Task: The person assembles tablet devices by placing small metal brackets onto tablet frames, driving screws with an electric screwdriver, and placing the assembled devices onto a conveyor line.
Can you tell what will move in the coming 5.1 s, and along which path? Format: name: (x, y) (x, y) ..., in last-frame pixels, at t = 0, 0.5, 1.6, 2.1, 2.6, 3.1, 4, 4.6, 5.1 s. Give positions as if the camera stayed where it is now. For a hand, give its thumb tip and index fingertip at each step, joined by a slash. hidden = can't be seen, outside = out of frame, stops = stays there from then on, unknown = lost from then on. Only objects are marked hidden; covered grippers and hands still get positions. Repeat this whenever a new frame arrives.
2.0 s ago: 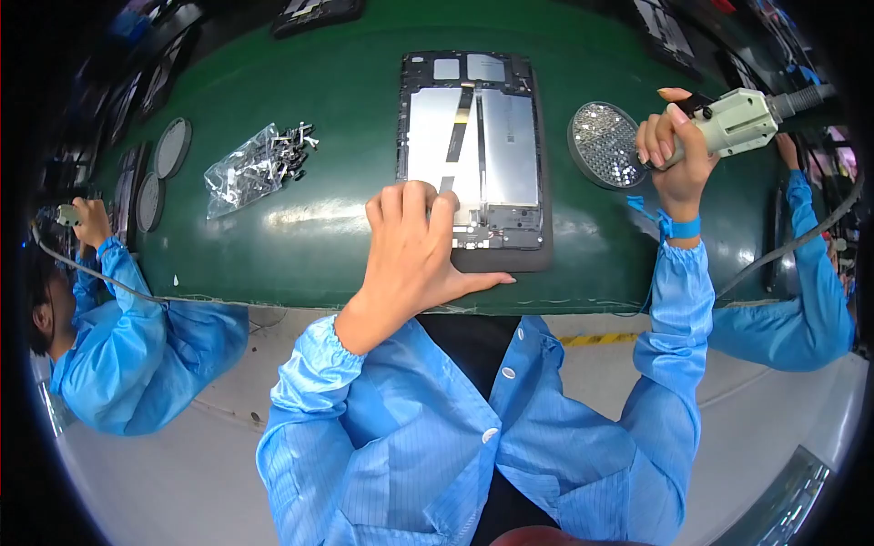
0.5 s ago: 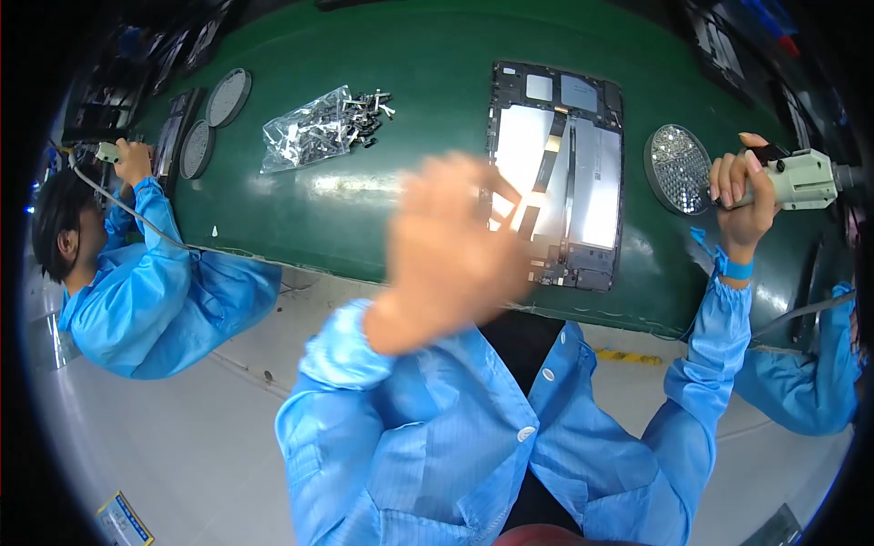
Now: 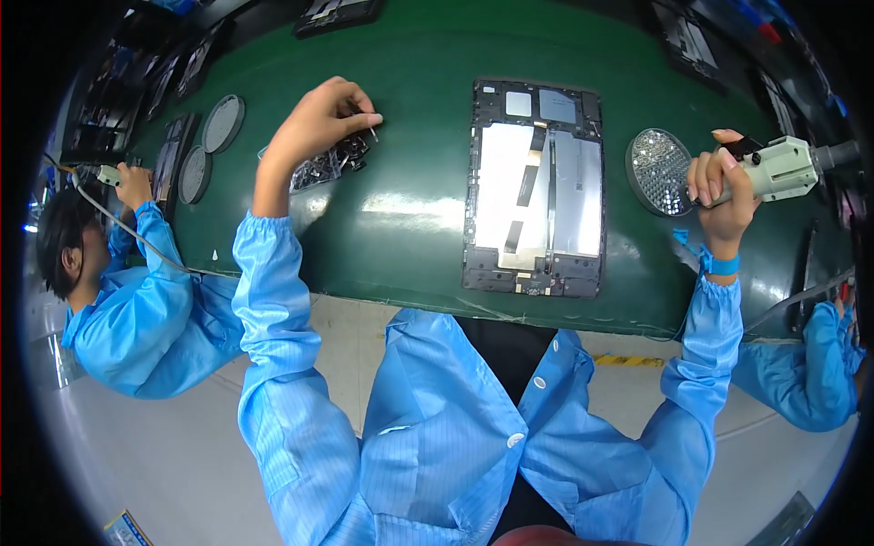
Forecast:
pale green electric screwdriver: (774, 171) (773, 169) hidden (772, 169) (774, 171) (775, 171) (666, 54) (623, 68) (607, 76)
open tablet frame: (535, 188) (535, 188) (535, 188) (535, 188) (535, 188) (538, 190) (572, 258) (569, 261) (560, 263)
small metal bracket: (373, 131) (333, 94) (366, 86) (505, 84) (490, 77) (479, 76) (526, 141) (531, 148) (524, 150)
left hand: (377, 117)/(368, 107) (340, 99)/(336, 90) (364, 87)/(366, 91) (501, 88)/(502, 76) (484, 77)/(471, 78) (472, 76)/(475, 73) (515, 145)/(522, 139) (522, 147)/(529, 149) (520, 147)/(526, 152)

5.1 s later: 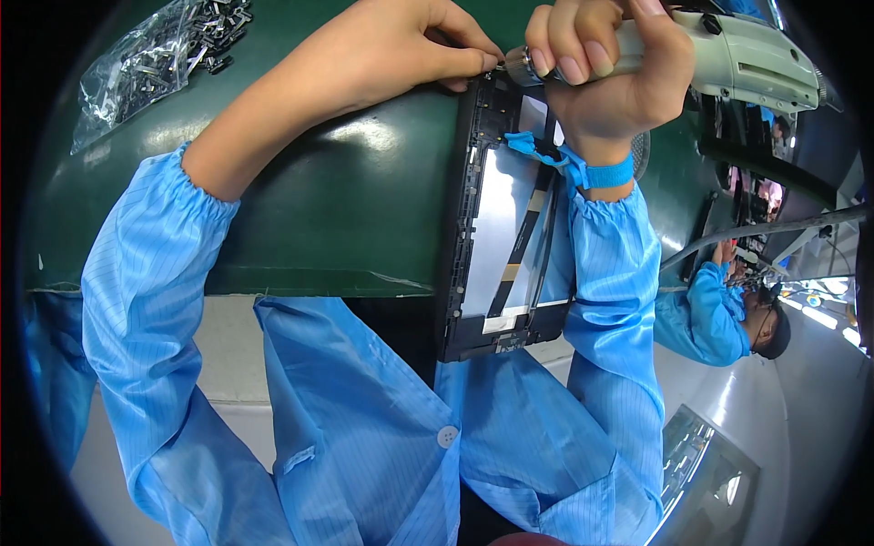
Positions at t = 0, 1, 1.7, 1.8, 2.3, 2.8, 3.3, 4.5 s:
pale green electric screwdriver: (724, 61) (712, 45) (767, 156) (759, 161) (743, 162) (732, 161) (750, 168) (753, 171)
open tablet frame: (512, 222) (538, 231) outside hidden hidden hidden hidden hidden
open tablet frame: outside outside outside outside outside outside outside (461, 130)
left hand: (496, 61)/(493, 69) (450, 158)/(422, 137) (204, 37)/(191, 71) unknown
right hand: (700, 27)/outside outside (745, 116)/(737, 96) (735, 123)/(731, 108) (716, 123)/(715, 112) (706, 127)/(707, 113) (719, 132)/(718, 112) (721, 142)/(718, 110)

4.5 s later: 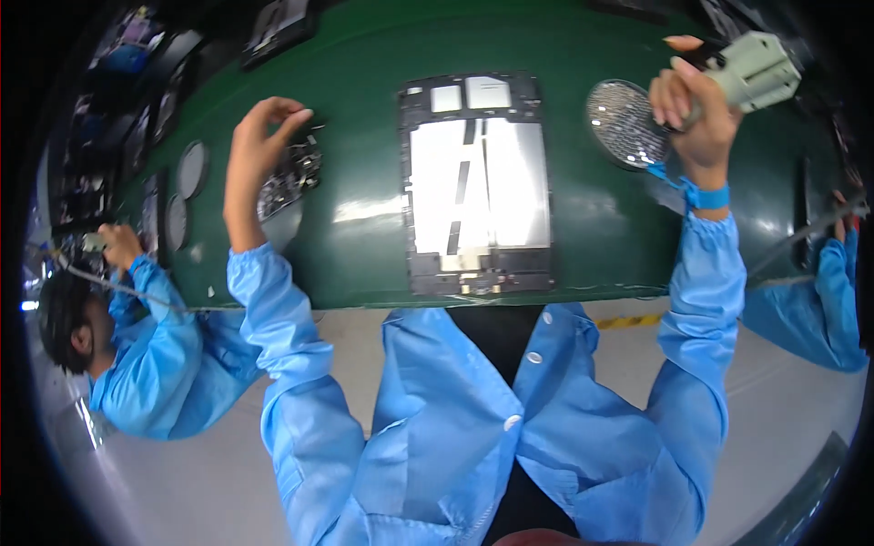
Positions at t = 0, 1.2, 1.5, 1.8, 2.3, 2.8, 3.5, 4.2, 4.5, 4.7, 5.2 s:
pale green electric screwdriver: (747, 75) (746, 75) (733, 80) (722, 77) (711, 75) (710, 75) outside (482, 16) (473, 20) (466, 15) (472, 20)
open tablet frame: (475, 184) (475, 184) (469, 184) (474, 191) (480, 196) (480, 196) (524, 234) (524, 238) (525, 239) stops
small metal bracket: (313, 120) (410, 81) (401, 81) (397, 93) (400, 98) (401, 96) (449, 121) stops
left hand: (306, 115)/(298, 109) (402, 83)/(401, 75) (399, 88)/(401, 86) (390, 99)/(394, 99) (392, 104)/(397, 105) (393, 102)/(398, 103) (440, 123)/(449, 125) (448, 129)/(458, 130) (447, 129)/(459, 128) (452, 134)/(460, 138) (448, 130)/(460, 128)
right hand: (692, 68)/(670, 37) (681, 70)/(660, 40) (672, 67)/(652, 47) (654, 73)/(634, 51) (648, 73)/(625, 55) (647, 68)/(631, 59) (494, 19)/(455, 23) (427, 40)/(404, 49) (423, 42)/(400, 51) (406, 40)/(396, 53) (398, 44)/(409, 68)

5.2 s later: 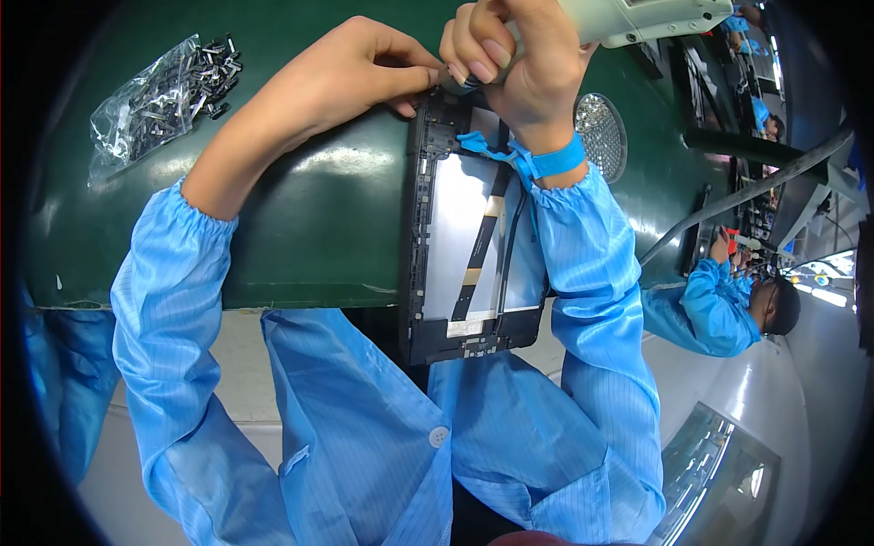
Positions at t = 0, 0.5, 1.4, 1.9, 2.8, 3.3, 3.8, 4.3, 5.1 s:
pale green electric screwdriver: (635, 14) (580, 19) (729, 133) (714, 135) (738, 154) (731, 149) (733, 149) (730, 148) (731, 157)
open tablet frame: hidden hidden hidden outside outside (452, 146) (452, 146) (452, 146) (447, 141)
small metal bracket: hidden hidden hidden hidden hidden hidden (201, 95) outside outside
left hand: (437, 81)/(440, 83) (433, 311)/(350, 249) unknown
right hand: outside outside (696, 99)/(693, 86) (680, 103)/(677, 86) (696, 117)/(693, 95) (691, 117)/(683, 90) (691, 116)/(683, 87) (690, 116)/(682, 86) (694, 129)/(692, 103)

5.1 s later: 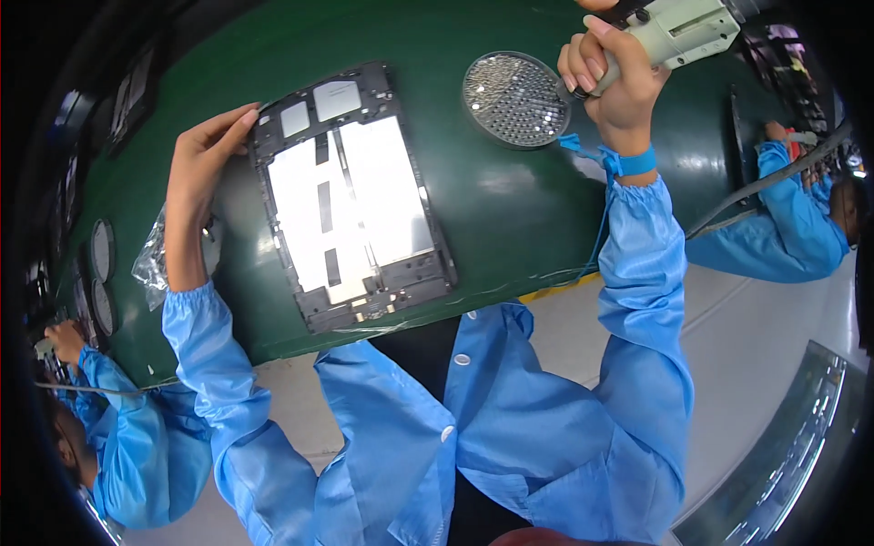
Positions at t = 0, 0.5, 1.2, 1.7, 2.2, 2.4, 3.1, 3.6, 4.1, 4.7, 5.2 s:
pale green electric screwdriver: (679, 33) (727, 74) (645, 43) (647, 44) (651, 40) (634, 29) (311, 17) (299, 28) (259, 63) (288, 73) (276, 31)
open tablet frame: (350, 199) (370, 214) (368, 216) (368, 214) (373, 211) (372, 217) (417, 254) (410, 251) (405, 253) (427, 247) (420, 242)
small metal bracket: (261, 106) (273, 121) (270, 121) (268, 123) (273, 116) (275, 123) (322, 146) (322, 148) (311, 154) (317, 144) hidden
left hand: (253, 118)/(258, 110) (263, 133)/(272, 122) (258, 136)/(266, 126) (255, 140)/(260, 129) (258, 134)/(263, 125) (264, 136)/(273, 127) (310, 156)/(322, 147) (310, 152)/(322, 147) (305, 157)/(318, 155) (308, 154)/(319, 144) (435, 356)/(426, 313)
right hand: (606, 27)/outside (676, 50)/(653, 23) (563, 25)/(544, 11) (567, 29)/(548, 15) (573, 31)/(554, 21) (564, 26)/(534, 9) (242, 83)/(234, 86) (261, 64)/(245, 78) (224, 79)/(221, 101) (213, 94)/(226, 106) (208, 112)/(226, 107)

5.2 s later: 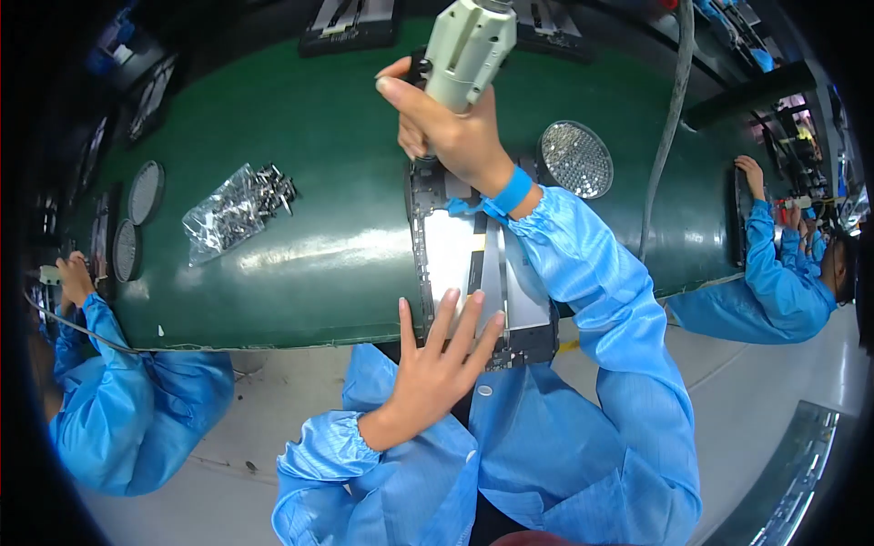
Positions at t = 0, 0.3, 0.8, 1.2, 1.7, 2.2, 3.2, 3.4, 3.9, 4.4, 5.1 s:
pale green electric screwdriver: (467, 52) (688, 75) (679, 103) (684, 110) (676, 106) (681, 103) (667, 119) (663, 122) (663, 116) (663, 114) (679, 115)
open tablet frame: (481, 262) (438, 213) (431, 21) (410, 25) stops
open tablet frame: (351, 20) (351, 20) (351, 20) (351, 20) (318, 12) (414, 182) (426, 197) stops
small metal bracket: hidden hidden hidden hidden hidden hidden hidden (332, 66) (339, 94) (336, 98) (365, 102)
left hand: (483, 363)/(488, 316) (400, 284)/(425, 249) (406, 53)/(431, 15) (327, 8)/(280, 17) (305, 10)/(289, 28) (366, 204)/(352, 204) (261, 125)/(256, 113) (328, 83)/(322, 74) (331, 108)/(331, 95) (329, 111)/(325, 101) (359, 107)/(355, 101)
right hand: (394, 80)/(398, 86) (625, 57)/(618, 49) (627, 92)/(623, 83) (625, 98)/(620, 86) (626, 103)/(619, 90) (631, 97)/(618, 81) (624, 99)/(619, 91) (618, 103)/(612, 97) (605, 104)/(598, 95) (607, 105)/(597, 100) (629, 107)/(612, 82)

